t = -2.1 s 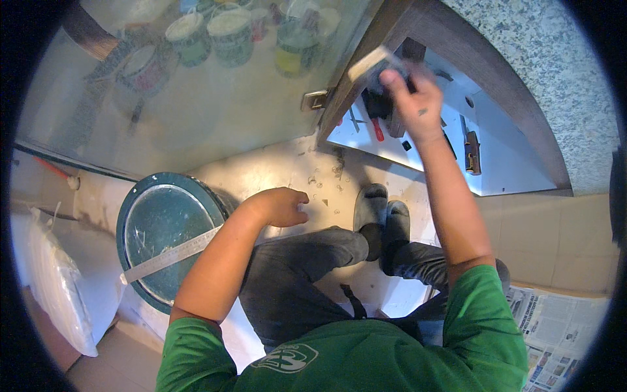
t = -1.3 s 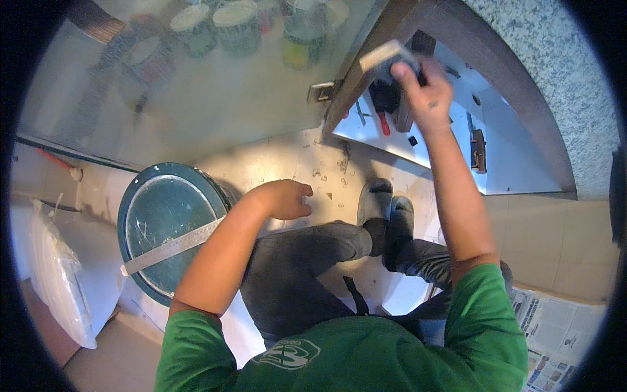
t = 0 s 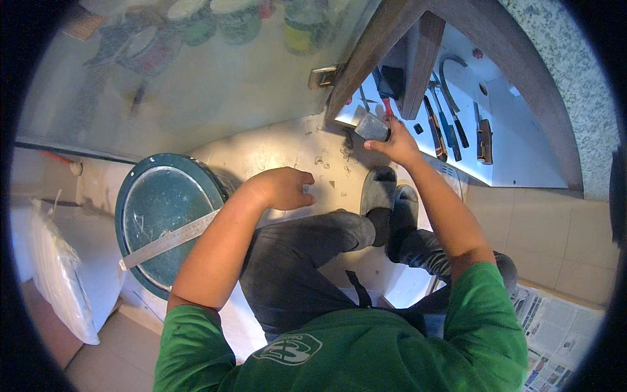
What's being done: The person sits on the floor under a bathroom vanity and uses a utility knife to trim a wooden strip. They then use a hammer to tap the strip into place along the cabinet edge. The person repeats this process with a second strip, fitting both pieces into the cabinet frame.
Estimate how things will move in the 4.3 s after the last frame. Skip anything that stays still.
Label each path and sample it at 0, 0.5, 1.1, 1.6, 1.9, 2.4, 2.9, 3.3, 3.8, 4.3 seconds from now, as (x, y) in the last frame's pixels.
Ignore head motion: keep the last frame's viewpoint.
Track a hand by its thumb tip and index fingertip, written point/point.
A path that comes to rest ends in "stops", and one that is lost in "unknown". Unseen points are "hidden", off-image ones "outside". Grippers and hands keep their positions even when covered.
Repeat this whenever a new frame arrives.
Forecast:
dark sanding block: (372, 126) (362, 112) (366, 110) (375, 118) stops
left hand: (311, 202)/(308, 183) (310, 203)/(306, 184) (313, 201)/(309, 183) (313, 197)/(307, 180) (313, 197)/(309, 179) (304, 198)/(308, 183) (301, 197)/(303, 181) (298, 196)/(301, 183) (307, 196)/(303, 181) (311, 196)/(304, 183)
right hand: (367, 142)/(385, 119) (365, 127)/(373, 100) (367, 116)/(395, 94) (350, 14)/(415, 22) (330, 14)/(416, 18) (306, 110)/(349, 100) (305, 108)/(337, 109) (316, 48)/(354, 42) (373, 66)/(380, 74) (393, 25)/(398, 43)

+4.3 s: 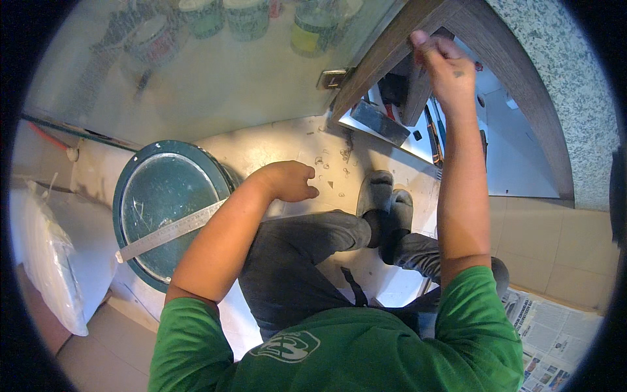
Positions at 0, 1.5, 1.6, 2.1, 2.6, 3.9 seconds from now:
right hand: (410, 36)/(412, 53) (325, 139)/(326, 131) (331, 136)/(330, 132) (341, 120)/(344, 123) (343, 119)/(345, 122) (324, 132)/(323, 142)

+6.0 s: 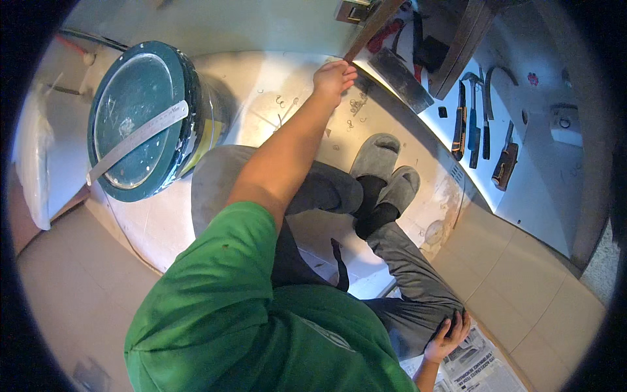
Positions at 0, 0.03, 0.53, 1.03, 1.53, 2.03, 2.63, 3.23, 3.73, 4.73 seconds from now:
left hand: (346, 62)/(347, 63) (346, 63)/(347, 64) (352, 62)/(348, 60) (351, 61)/(345, 58) (350, 62)/(345, 58) (351, 62)/(346, 59) (348, 62)/(347, 59) (348, 61)/(348, 58) (349, 62)/(348, 59) (388, 110)/(388, 118)

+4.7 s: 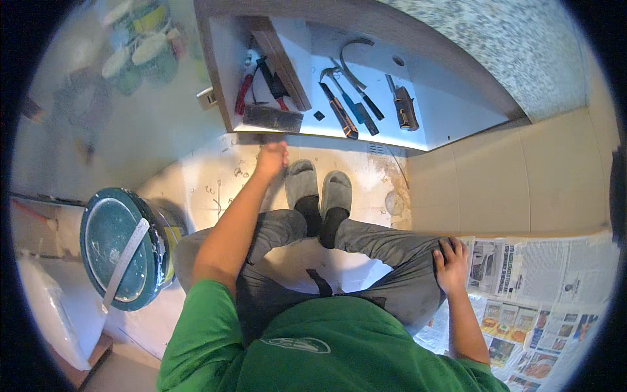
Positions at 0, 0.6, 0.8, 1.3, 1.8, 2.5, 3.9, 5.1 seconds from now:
claw hammer with teal grip: (346, 96) (346, 96) (346, 96) (334, 95) (361, 90) (389, 248) (383, 244) (442, 234)
left hand: (280, 147)/(284, 152) (304, 221)/(300, 228) (295, 217)/(287, 223) (292, 220)/(289, 223) (298, 204)/(298, 212) (282, 129)/(263, 139) unknown
right hand: (436, 251)/(442, 241) (360, 188)/(367, 192) (354, 147)/(357, 147) (342, 109)/(347, 106) (373, 112)/(376, 113) (373, 240)/(372, 248) (366, 238)/(366, 245) (407, 242)/(382, 218)

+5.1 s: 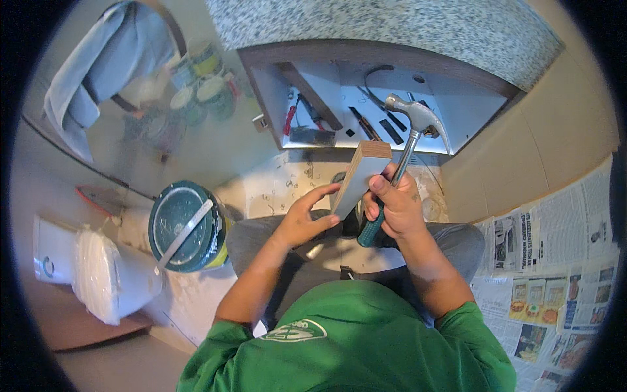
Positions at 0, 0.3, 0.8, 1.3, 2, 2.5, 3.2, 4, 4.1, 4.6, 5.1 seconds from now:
claw hammer with teal grip: (401, 169) (378, 170) (393, 200) (397, 175) (317, 147) (330, 148) (317, 155) (305, 162) (304, 162) (298, 168) (297, 162)
white-faced wooden board: (358, 181) (354, 194) (325, 179) (324, 151) (317, 147) (320, 155) (321, 157) (324, 153) (324, 152) (326, 153) (318, 152)
left hand: (336, 217)/(336, 188) (359, 214)/(358, 206) (321, 170)/(323, 172) (319, 145)/(321, 147) (311, 142)/(318, 144) (319, 146)/(319, 152) (329, 154)/(331, 154) (331, 155)/(333, 151) (331, 157)/(335, 151) (345, 157)/(344, 155) (331, 154)/(334, 151)
right hand: (373, 176)/(361, 169) (361, 175)/(358, 173) (386, 203)/(392, 213) (393, 181)/(401, 188) (329, 153)/(330, 146) (341, 155)/(343, 150) (328, 158)/(329, 152) (315, 160)/(317, 155) (314, 161)/(315, 155) (314, 164)/(309, 158) (310, 165)/(308, 159)

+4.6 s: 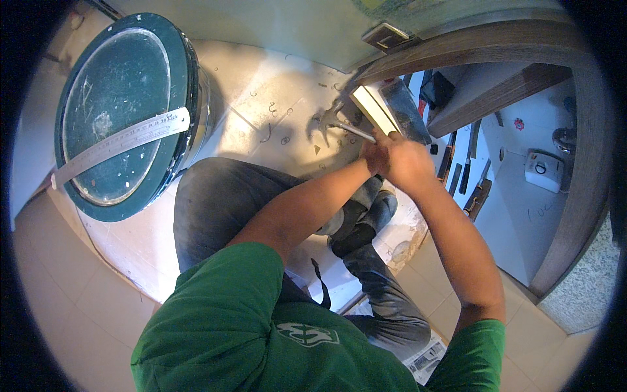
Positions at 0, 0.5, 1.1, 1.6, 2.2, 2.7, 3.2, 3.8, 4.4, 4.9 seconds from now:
left hand: (396, 150)/(396, 143) (396, 144)/(400, 141) (403, 143)/(400, 145) (392, 135)/(399, 139) (405, 147)/(404, 146) (400, 144)/(405, 142) (404, 145)/(401, 145) (391, 142)/(398, 143) (399, 146)/(400, 144) (401, 149)/(401, 142)
right hand: (385, 155)/(385, 139) (381, 152)/(383, 139) (378, 158)/(379, 141) (377, 159)/(380, 143) (379, 160)/(379, 144) (373, 163)/(380, 151) (381, 161)/(382, 147) (380, 155)/(382, 139) (383, 149)/(385, 138) (387, 150)/(385, 136)

